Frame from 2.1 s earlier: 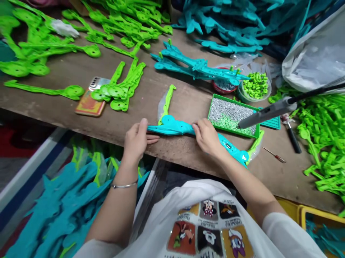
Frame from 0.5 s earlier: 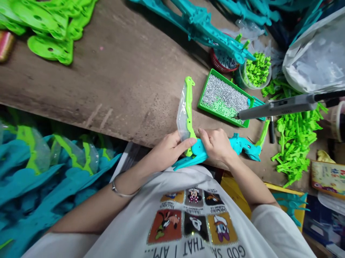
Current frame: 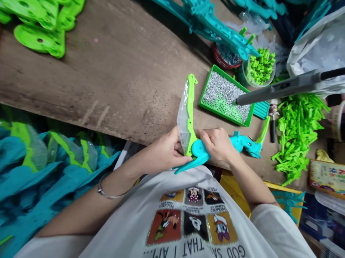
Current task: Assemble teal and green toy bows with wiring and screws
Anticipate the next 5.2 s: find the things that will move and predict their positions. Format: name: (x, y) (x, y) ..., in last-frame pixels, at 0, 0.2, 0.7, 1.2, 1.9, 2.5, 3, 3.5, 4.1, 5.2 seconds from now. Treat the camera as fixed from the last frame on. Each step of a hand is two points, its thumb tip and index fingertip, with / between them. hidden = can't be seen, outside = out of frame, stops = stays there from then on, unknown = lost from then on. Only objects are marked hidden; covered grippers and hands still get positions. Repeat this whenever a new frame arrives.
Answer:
teal toy bow with green tips: (236, 143) (235, 144) (234, 143) (235, 141) (236, 138) (235, 137) (233, 133) (233, 132) (232, 134) (228, 131)
grey electric screwdriver: (278, 90) (278, 90) (278, 90) (278, 90) (278, 90) (278, 90) (278, 90) (278, 90) (292, 88) (317, 108)
left hand: (192, 160)/(192, 137) (192, 156)/(183, 118) (192, 153)/(176, 107) (195, 152)/(182, 104) (194, 144)/(193, 122) (194, 139)/(190, 138) (188, 133)/(181, 134) (180, 129)/(179, 127) stops
right hand: (199, 130)/(203, 145) (199, 130)/(202, 143) (195, 129)/(199, 141) (197, 126)/(202, 141) (198, 120)/(201, 134) (191, 113)/(195, 124) (202, 110)/(203, 122) (204, 113)/(205, 121) (248, 89)/(259, 76) (253, 103)/(259, 97)

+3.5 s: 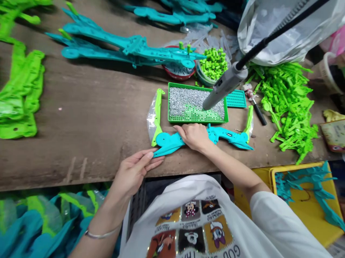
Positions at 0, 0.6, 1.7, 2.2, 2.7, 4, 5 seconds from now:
teal toy bow with green tips: (212, 134) (211, 137) (203, 136) (193, 142) (204, 139) stops
grey electric screwdriver: (225, 85) (221, 85) (214, 110) (187, 121) (158, 133) hidden (252, 90)
left hand: (155, 154)/(158, 151) (155, 152)/(159, 150) (153, 152)/(160, 150) (151, 152)/(159, 152) (152, 152)/(160, 150) (154, 151)/(161, 149) (143, 153)/(148, 151)
right hand: (176, 129)/(184, 134) (198, 95)/(204, 78) (189, 112)/(195, 104) unknown

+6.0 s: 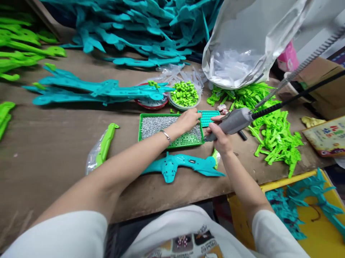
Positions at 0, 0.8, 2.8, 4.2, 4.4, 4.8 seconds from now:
grey electric screwdriver: (232, 123) (215, 125) (217, 152) (221, 143) (218, 144) (215, 147)
left hand: (199, 121)/(199, 120) (177, 158)/(183, 159) (191, 167)/(190, 167) (193, 177)/(198, 164) stops
right hand: (209, 123)/(212, 120) (196, 126)/(198, 123) (194, 161)/(199, 156) (193, 149)/(194, 140) (192, 151)/(195, 143) (189, 152)/(191, 146)

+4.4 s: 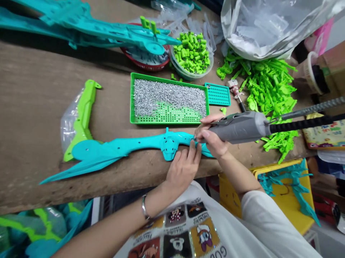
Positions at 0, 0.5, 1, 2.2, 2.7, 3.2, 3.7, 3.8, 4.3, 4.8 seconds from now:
grey electric screwdriver: (236, 128) (231, 131) (228, 123) (230, 106) (228, 129) (219, 116) (212, 104) (212, 104) (223, 115) (196, 122)
left hand: (195, 157)/(199, 145) (194, 157)/(199, 145) (193, 157)/(199, 144) (194, 159)/(200, 144) (194, 157)/(198, 145) (193, 157)/(198, 146) (183, 165)/(184, 152) (176, 163)/(169, 147) (173, 159)/(157, 137) (173, 159)/(156, 137)
right hand: (203, 132)/(206, 122) (198, 133)/(199, 125) (199, 127)/(198, 118) (206, 105)/(207, 102) (194, 132)/(197, 123) unknown

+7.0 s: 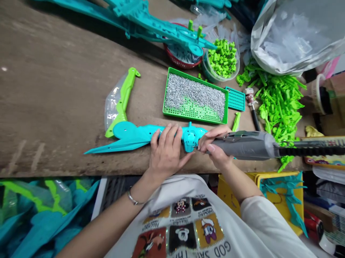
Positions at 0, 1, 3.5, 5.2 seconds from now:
grey electric screwdriver: (241, 145) hidden (212, 123) hidden
left hand: (193, 151)/(183, 128) (193, 153)/(183, 128) (200, 151)/(202, 142) (198, 153)/(203, 144)

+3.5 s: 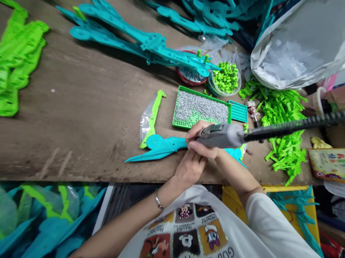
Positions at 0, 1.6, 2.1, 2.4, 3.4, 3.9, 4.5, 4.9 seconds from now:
teal toy bow with green tips: (197, 145) (197, 148) (205, 145) (205, 150) (219, 153) (218, 146) (190, 153) (179, 158)
grey electric screwdriver: (218, 136) hidden (241, 114) (244, 118) (240, 116) stops
left hand: (205, 161)/(207, 153) (203, 163)/(208, 154) (208, 164)/(211, 152) (167, 159)/(166, 144) (150, 158)/(161, 141) unknown

